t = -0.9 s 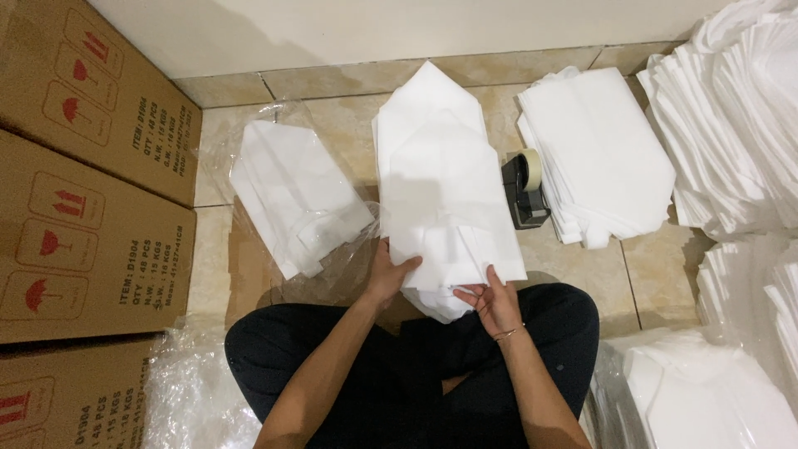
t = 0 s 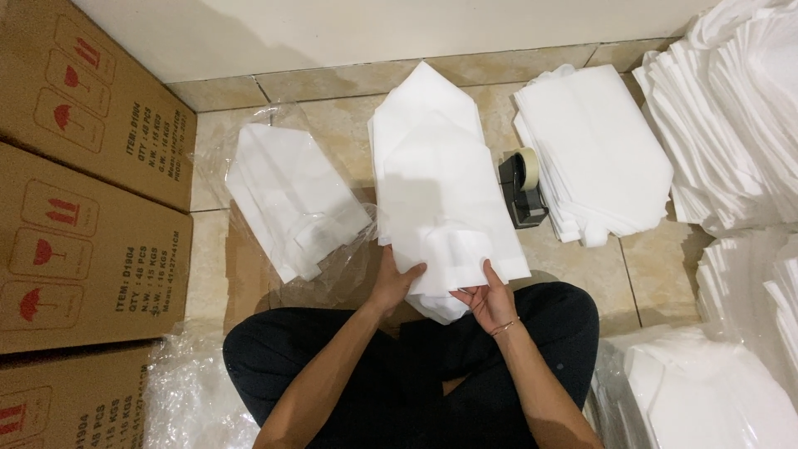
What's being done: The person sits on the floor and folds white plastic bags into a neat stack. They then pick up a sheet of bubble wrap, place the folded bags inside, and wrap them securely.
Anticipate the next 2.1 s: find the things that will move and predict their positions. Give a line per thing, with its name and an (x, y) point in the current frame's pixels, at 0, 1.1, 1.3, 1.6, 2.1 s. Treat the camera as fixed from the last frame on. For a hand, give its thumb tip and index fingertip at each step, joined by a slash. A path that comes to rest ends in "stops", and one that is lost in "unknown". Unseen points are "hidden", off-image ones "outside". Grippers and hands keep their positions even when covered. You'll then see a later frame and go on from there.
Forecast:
folded white bag: (446, 215) (472, 310) (466, 350) (411, 334) (364, 326)
clear plastic sleeve of folded white bags: (293, 197) (293, 197) (286, 193) (281, 195) (273, 196)
left hand: (429, 260)/(405, 243) (336, 282)/(335, 249) (311, 273)/(321, 250) (305, 264)/(309, 258) (287, 270)/(287, 268)
right hand: (487, 260)/(465, 262) (557, 346)/(548, 323) (547, 379)/(534, 364) (488, 366)/(476, 353) (427, 355)/(427, 345)

